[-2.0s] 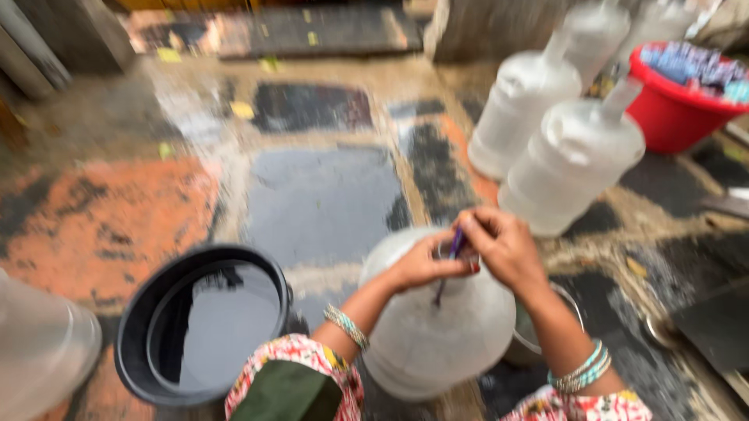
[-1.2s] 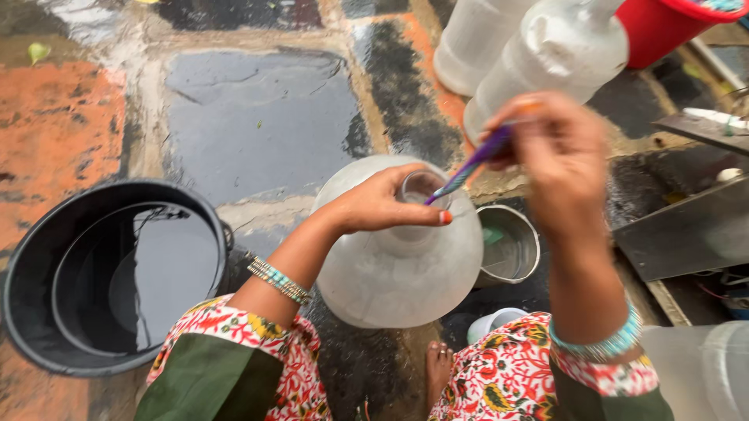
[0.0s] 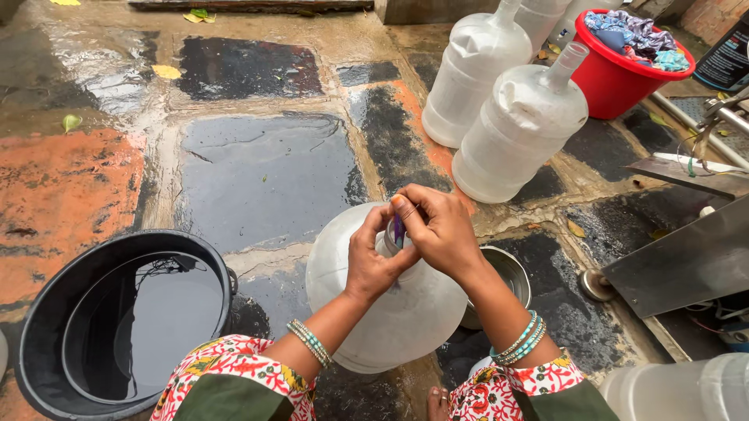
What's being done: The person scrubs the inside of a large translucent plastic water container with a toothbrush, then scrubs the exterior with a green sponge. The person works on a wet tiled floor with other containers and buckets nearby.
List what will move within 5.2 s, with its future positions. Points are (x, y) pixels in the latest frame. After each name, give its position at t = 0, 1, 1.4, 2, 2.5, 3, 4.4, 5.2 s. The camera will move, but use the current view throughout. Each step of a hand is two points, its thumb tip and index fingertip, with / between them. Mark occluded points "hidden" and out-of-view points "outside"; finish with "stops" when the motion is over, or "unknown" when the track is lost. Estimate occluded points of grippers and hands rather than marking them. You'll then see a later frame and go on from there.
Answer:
purple and teal toothbrush: (398, 237) (405, 232) (407, 242) (412, 242) (414, 231) (437, 214) (409, 227) (441, 210)
left hand: (423, 243)/(404, 209) (429, 269)/(433, 222) (430, 279)/(435, 229) (430, 275)/(435, 213) (429, 267)/(431, 219) (434, 248)/(432, 218) (425, 242)/(427, 196) (430, 245)/(429, 213)
right hand: (397, 200)/(400, 209) (417, 192)/(415, 195) (414, 200)/(414, 209) (424, 200)/(424, 210) (435, 190)/(429, 197) (477, 187)/(466, 196) (420, 180)/(417, 192) (470, 172)/(461, 184)

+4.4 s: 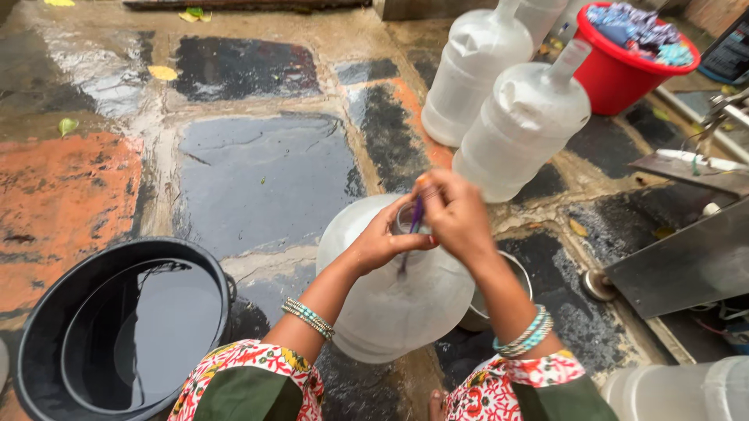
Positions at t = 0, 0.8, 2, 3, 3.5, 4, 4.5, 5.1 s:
purple and teal toothbrush: (413, 228) (447, 213) (442, 215) (419, 232) (421, 230) (417, 234) (430, 231) (435, 244)
left hand: (430, 242)/(431, 196) (434, 245)/(433, 212) (429, 263)/(427, 218) (427, 264)/(440, 214) (423, 267)/(436, 214) (427, 263)/(426, 211) (431, 275)/(434, 228) (440, 285)/(443, 215)
right hand: (424, 180)/(420, 192) (476, 174)/(467, 186) (477, 162)/(463, 173) (431, 182)/(426, 198) (429, 183)/(428, 198) (425, 188)/(424, 199) (442, 186)/(436, 194) (433, 201)/(435, 212)

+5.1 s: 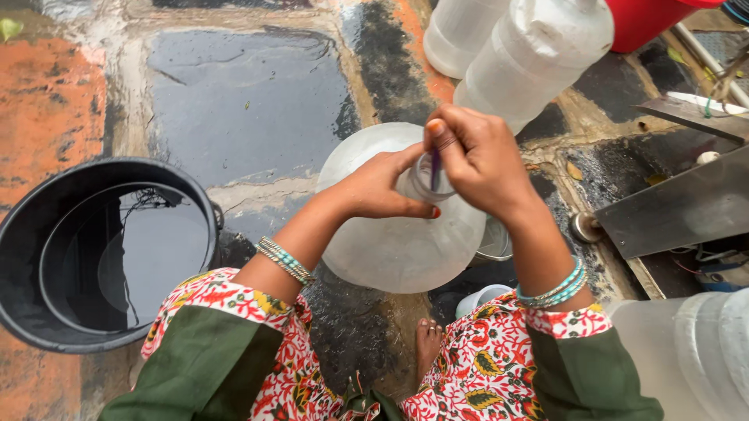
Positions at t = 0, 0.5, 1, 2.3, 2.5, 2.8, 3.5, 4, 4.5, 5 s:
purple and teal toothbrush: (434, 173) (437, 166) (482, 155) (429, 171) (426, 160) (427, 149) (435, 196) (427, 153) (465, 152) (425, 173)
left hand: (434, 218)/(443, 143) (438, 215)/(446, 141) (429, 212)/(440, 161) (425, 216)/(435, 155) (427, 214)/(433, 157) (424, 202)/(426, 140) (441, 229)/(434, 171) (436, 203)/(445, 134) (422, 227)/(447, 179) (426, 212)/(442, 160)
right hand: (436, 123)/(437, 137) (442, 110)/(439, 126) (559, 92)/(538, 110) (430, 112)/(432, 132) (444, 111)/(437, 127) (471, 105)/(455, 127) (430, 172)/(423, 166) (443, 94)/(434, 122) (536, 69)/(516, 91) (442, 111)/(436, 134)

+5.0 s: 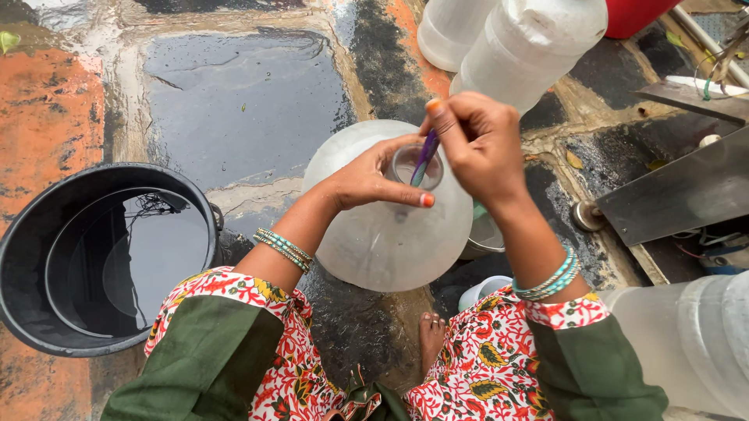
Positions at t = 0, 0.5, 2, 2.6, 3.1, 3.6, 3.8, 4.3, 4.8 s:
large translucent plastic water container: (389, 208) (389, 207) (386, 204) (387, 205) (383, 201) (384, 198) (394, 197) (406, 206) (402, 200)
purple and teal toothbrush: (421, 167) (416, 174) (446, 162) (443, 160) (418, 135) (414, 142) (413, 147) (417, 166) (474, 139)
left hand: (424, 205)/(439, 154) (432, 197)/(444, 161) (418, 187)/(432, 163) (420, 188)/(429, 161) (435, 180)/(406, 115) (438, 163)/(419, 119) (444, 180)/(440, 111) (441, 209)/(444, 146) (442, 186)/(444, 152)
right hand: (435, 104)/(431, 128) (436, 115)/(434, 139) (505, 130)/(481, 140) (489, 128)/(453, 134) (444, 111)/(427, 121) (424, 115)/(417, 116) (424, 114)/(419, 119) (421, 121)/(420, 133) (556, 80)/(528, 99)

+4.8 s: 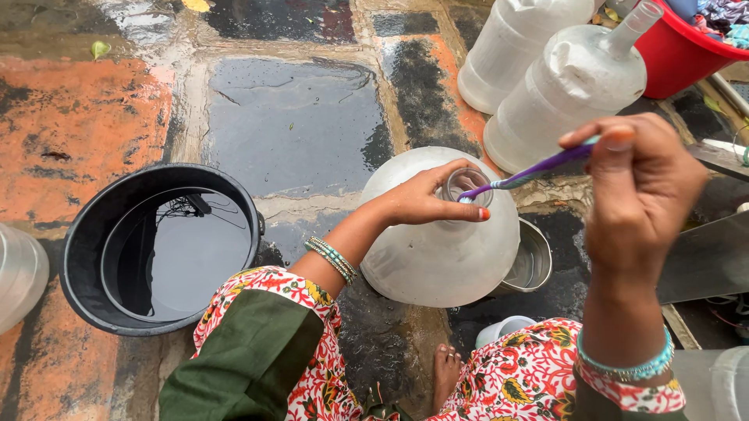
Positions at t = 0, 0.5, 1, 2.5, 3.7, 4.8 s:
purple and teal toothbrush: (521, 178) (477, 180) (465, 192) (514, 184) (519, 193) (464, 198)
left hand: (481, 219)/(483, 188) (480, 213)/(477, 177) (482, 213)/(477, 172) (480, 214)/(477, 180) (481, 223)/(473, 187) (484, 226)/(478, 158)
right hand: (605, 133)/(576, 147) (505, 138)/(492, 152) (484, 147)/(477, 160) (576, 138)/(544, 165) (583, 145)/(559, 169) (481, 153)/(469, 171)

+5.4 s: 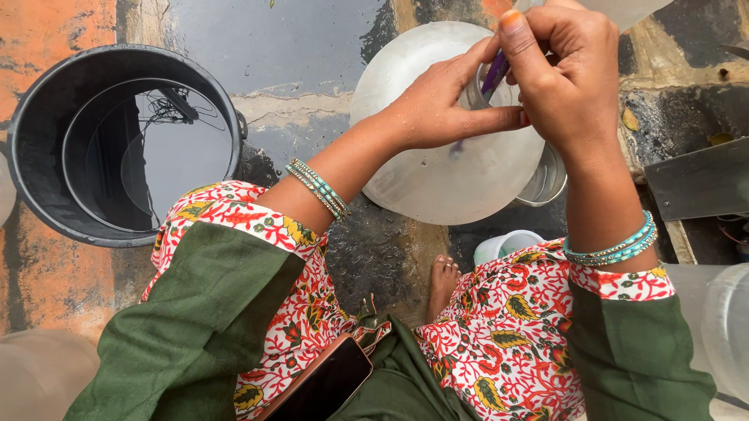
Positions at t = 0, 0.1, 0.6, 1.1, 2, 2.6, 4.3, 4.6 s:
purple and teal toothbrush: (489, 84) (490, 84) (485, 78) (565, 41) (478, 74) (505, 58) (499, 47) (483, 60)
left hand: (520, 127)/(516, 27) (518, 127)/(516, 32) (512, 112)/(497, 56) (516, 102)/(506, 42) (508, 106)/(490, 48) (449, 124)/(476, 57) (496, 74)/(521, 49) (484, 85)/(492, 73)
right hand: (507, 16)/(499, 52) (504, 18)/(500, 53) (497, 30)/(496, 57) outside (500, 5)/(492, 36) outside/(523, 12) (427, 244)/(430, 216) (503, 45)/(503, 19)

